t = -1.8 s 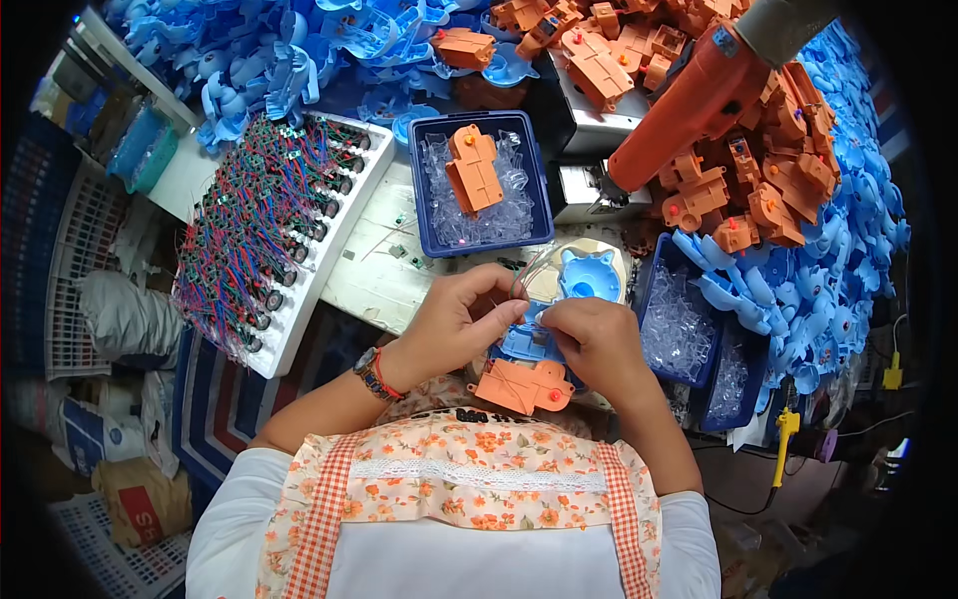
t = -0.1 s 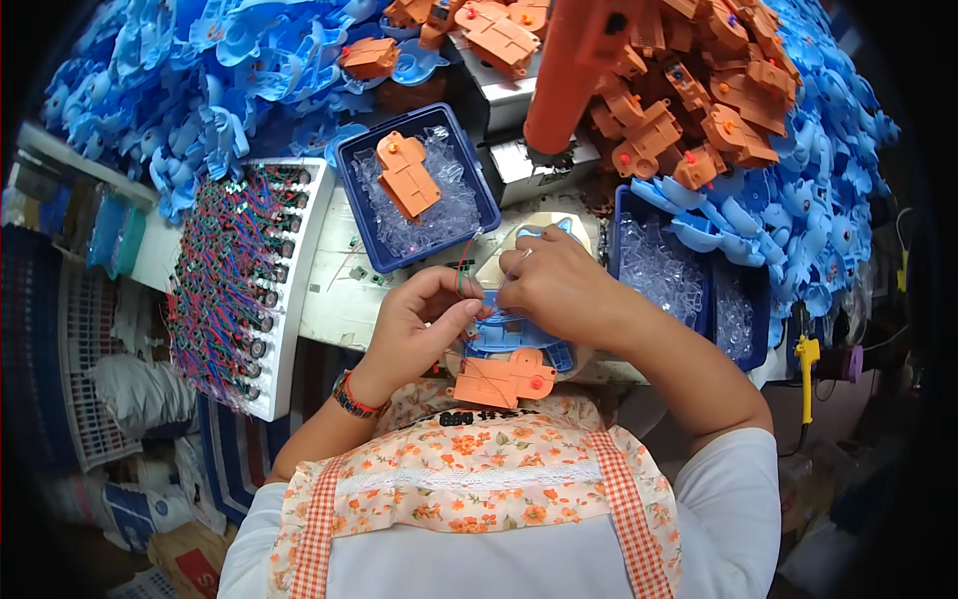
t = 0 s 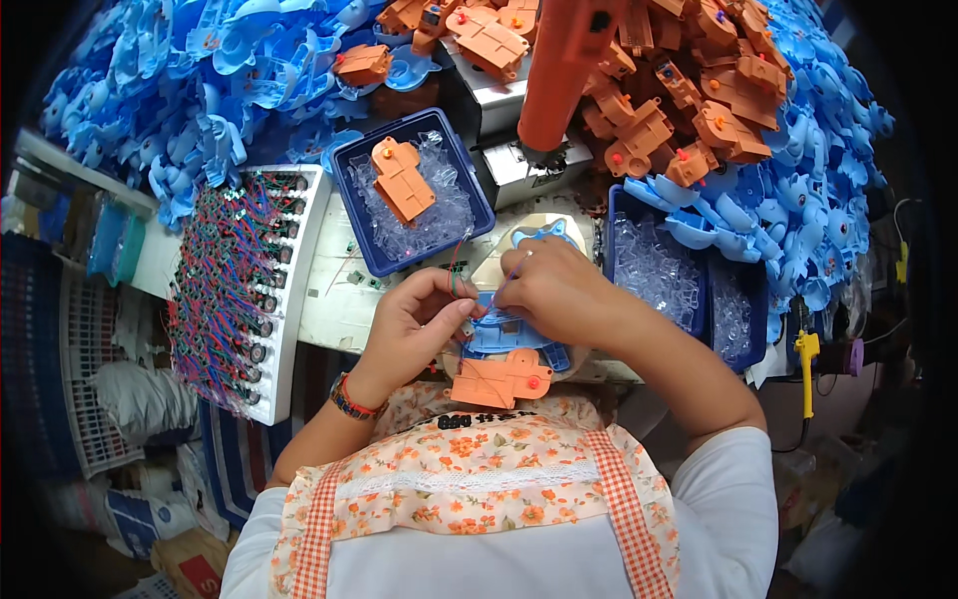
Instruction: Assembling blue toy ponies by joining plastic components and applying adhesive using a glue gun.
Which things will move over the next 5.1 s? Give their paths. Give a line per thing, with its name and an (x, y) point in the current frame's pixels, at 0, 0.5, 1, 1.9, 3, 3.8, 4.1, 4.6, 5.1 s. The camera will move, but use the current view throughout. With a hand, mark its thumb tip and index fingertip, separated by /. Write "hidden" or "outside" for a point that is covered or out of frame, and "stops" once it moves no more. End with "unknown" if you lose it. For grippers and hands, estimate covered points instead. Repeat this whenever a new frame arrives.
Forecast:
orange plastic gearbox: (501, 379) (485, 379) (504, 326) (514, 321) hidden (479, 337) stops
wire harness with small speaker: (460, 277) (459, 270) (478, 268) (478, 284) hidden hidden (444, 309) (460, 310) (464, 318)
left hand: (467, 305)/(468, 293) (464, 289)/(468, 280) (456, 270)/(464, 255) (498, 353)/(488, 308) (434, 330)/(424, 319) (439, 321)/(435, 313) (431, 316)/(426, 303) (448, 331)/(446, 321) (453, 334)/(451, 323)
right hand: (515, 311)/(507, 305) (511, 403)/(498, 377) (548, 353)/(521, 332) (553, 357)/(547, 319) (457, 332)/(438, 296) (464, 315)/(423, 272) (470, 317)/(451, 300) (484, 331)/(476, 320) (483, 334)/(478, 319)

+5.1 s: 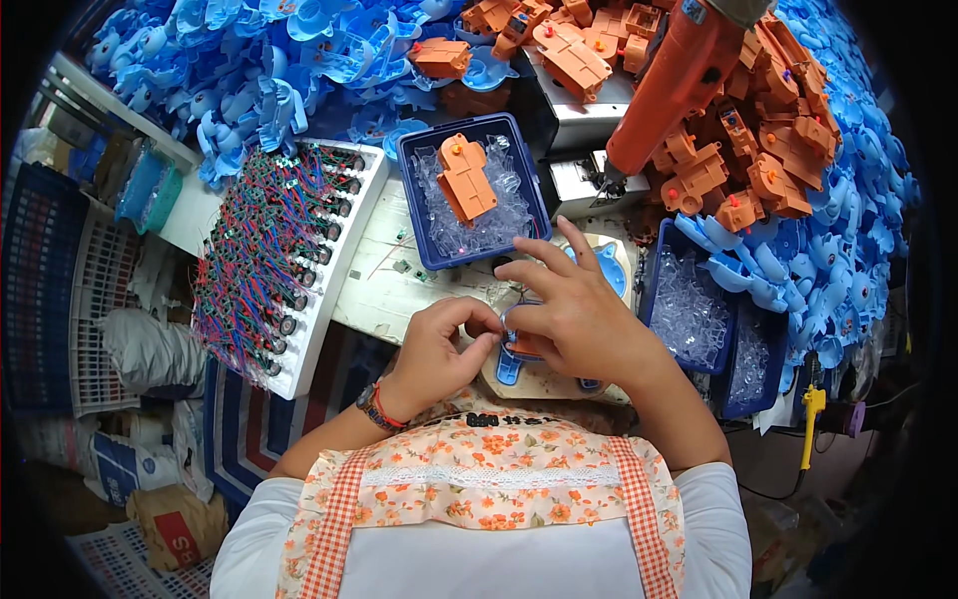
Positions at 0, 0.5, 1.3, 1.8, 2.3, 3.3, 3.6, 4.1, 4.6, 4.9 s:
orange plastic gearbox: (528, 344) (524, 343) (564, 335) stops
wire harness with small speaker: (504, 325) (502, 325) hidden hidden (550, 292) (562, 289) (562, 300) (556, 298) stops
left hand: (492, 338)/(492, 328) (506, 337)/(486, 326) (505, 340)/(485, 329) (516, 331)/(532, 316) (521, 336)/(536, 313) (547, 305)/(548, 255) (539, 305)/(552, 300) (527, 301)/(540, 287) (529, 305)/(540, 290) (529, 309)/(544, 294)
right hand: (522, 343)/(521, 328) (522, 346)/(525, 335) (543, 293)/(528, 289) (553, 300)/(545, 289) (589, 293)/(553, 280) (577, 286)/(562, 252) (604, 295)/(600, 281) (604, 311)/(605, 302) (595, 297)/(585, 276) (593, 296)/(571, 266)

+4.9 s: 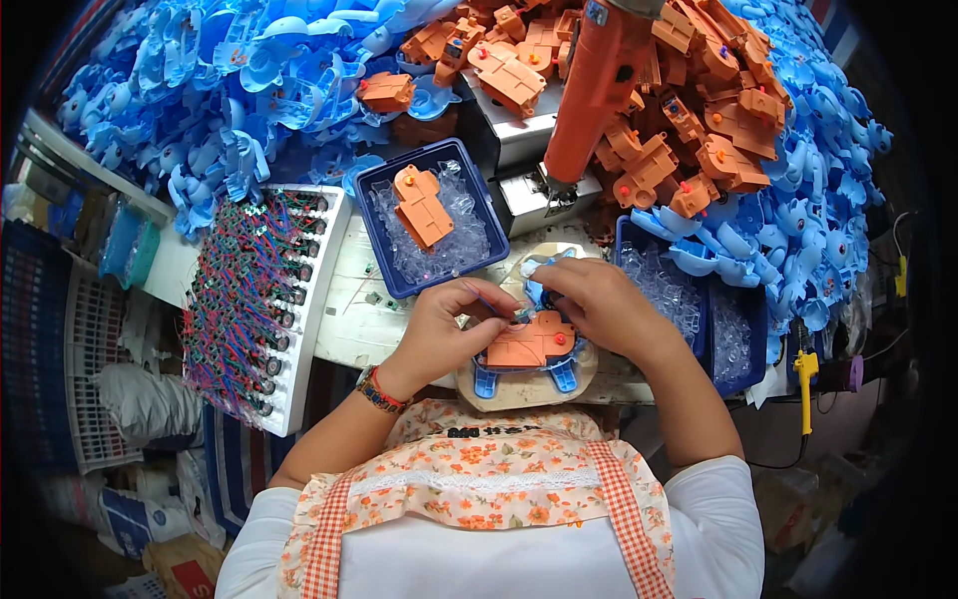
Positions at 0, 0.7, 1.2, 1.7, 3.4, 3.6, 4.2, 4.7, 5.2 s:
orange plastic gearbox: (530, 341) (530, 341) (530, 341) (530, 341) (530, 341) (530, 341) (548, 338) stops
left hand: (498, 323)/(510, 307) (499, 326)/(511, 310) (495, 331)/(506, 313) (493, 321)/(499, 299) (494, 336)/(499, 310) (495, 341)/(504, 318) (513, 379)/(531, 357) (524, 373)/(542, 351) (527, 375)/(545, 358)
right hand: (560, 302)/(533, 276) (563, 301)/(538, 274) (555, 311)/(539, 282) (558, 316)/(558, 299) (530, 340)/(536, 325) (530, 338)/(539, 324) (564, 391)/(576, 366) (592, 355)/(594, 347) (590, 379)/(586, 374)

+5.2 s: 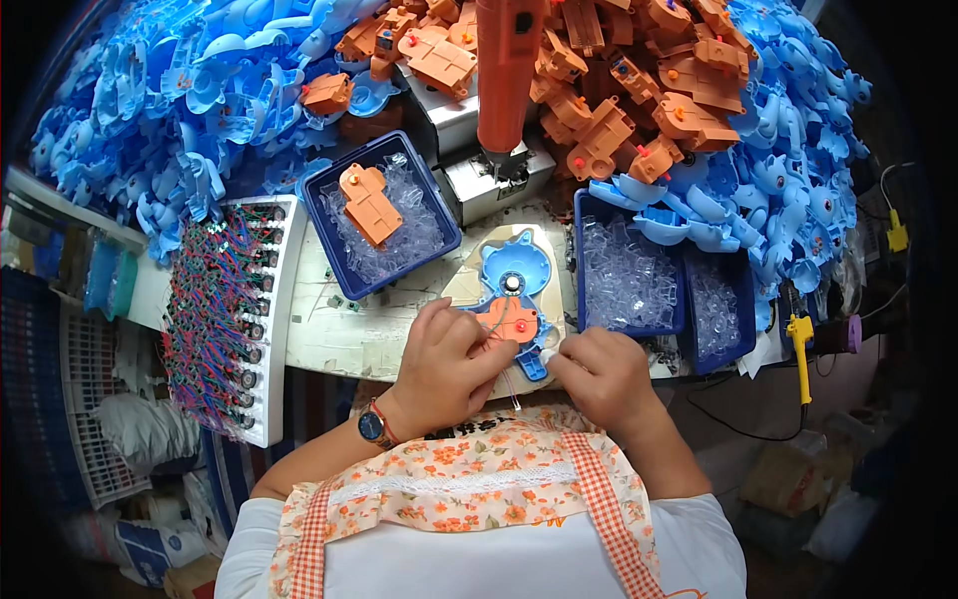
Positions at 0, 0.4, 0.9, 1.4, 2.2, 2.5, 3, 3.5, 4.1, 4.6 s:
left hand: (495, 366)/(511, 347) (495, 370)/(516, 350) (498, 370)/(517, 351) (498, 370)/(520, 353) (501, 371)/(521, 354) (501, 371)/(519, 353) (498, 372)/(521, 356) (494, 377)/(518, 356) (475, 368)/(498, 350) (469, 365)/(488, 347)
right hand: (563, 364)/(557, 359) (550, 343)/(545, 332) (570, 333)/(578, 317) (552, 331)/(561, 326) (555, 332)/(547, 303) (553, 335)/(534, 305) (551, 357)/(557, 336) (563, 361)/(572, 338) (703, 298)/(708, 290) (705, 301)/(711, 293)

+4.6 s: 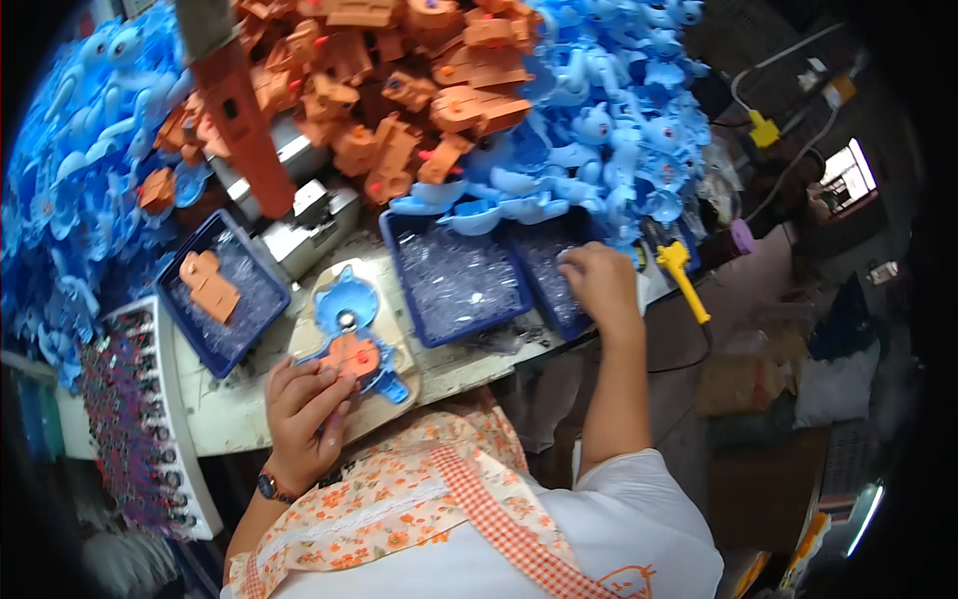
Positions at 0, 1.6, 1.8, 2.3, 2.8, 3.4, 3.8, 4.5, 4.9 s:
orange plastic gearbox: (350, 356) (369, 353) (367, 351) (358, 355) (353, 355) (347, 374) stops
small clear plastic piece: (566, 261) (410, 351) hidden hidden hidden hidden hidden hidden hidden
blue pony half shell with eye: hidden hidden hidden hidden hidden (622, 158) (316, 348) (287, 353) (300, 360)
left hand: (346, 403)/(354, 382) (365, 404)/(373, 380) (360, 400)/(368, 379) (345, 402)/(352, 387) (323, 397)/(339, 384) (320, 395)/(328, 363) (280, 383)/(325, 343) (298, 394)/(286, 362) (317, 401)/(304, 375)
right hand: (567, 270)/(572, 261) (422, 369)/(421, 357) (429, 356)/(426, 338) (637, 119)/(648, 111) (615, 152)/(636, 142) (620, 182)/(624, 155) (382, 456)/(364, 461) (360, 408)/(349, 399) (326, 395)/(320, 390)

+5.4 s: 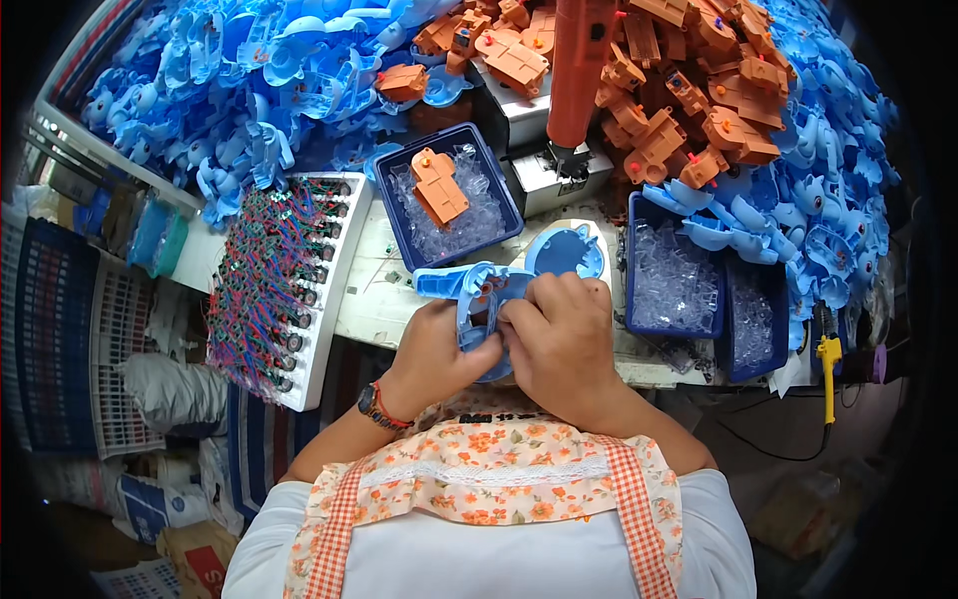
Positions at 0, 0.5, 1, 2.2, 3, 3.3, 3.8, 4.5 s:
blue pony half shell with eye: (498, 295) (496, 287) (505, 283) (544, 295) (542, 301) (542, 299) (552, 300) (555, 306)
orange hanging electric screwdriver: (578, 69) (578, 69) (578, 69) (578, 69) (578, 69) (578, 69) (578, 69) (576, 47)
left hand: (497, 340)/(494, 308) (495, 336)/(496, 314) (502, 332)/(498, 311) (510, 369)/(508, 344) (489, 349)/(493, 295) (487, 350)/(493, 294) (540, 283)/(551, 239) (570, 281)/(565, 239)
right hand: (511, 329)/(512, 323) (508, 328)/(506, 324) (517, 320)/(513, 315) (584, 329)/(577, 315) (550, 382)/(568, 317) (543, 377)/(563, 319) (549, 368)/(572, 321) (525, 97)/(558, 14)

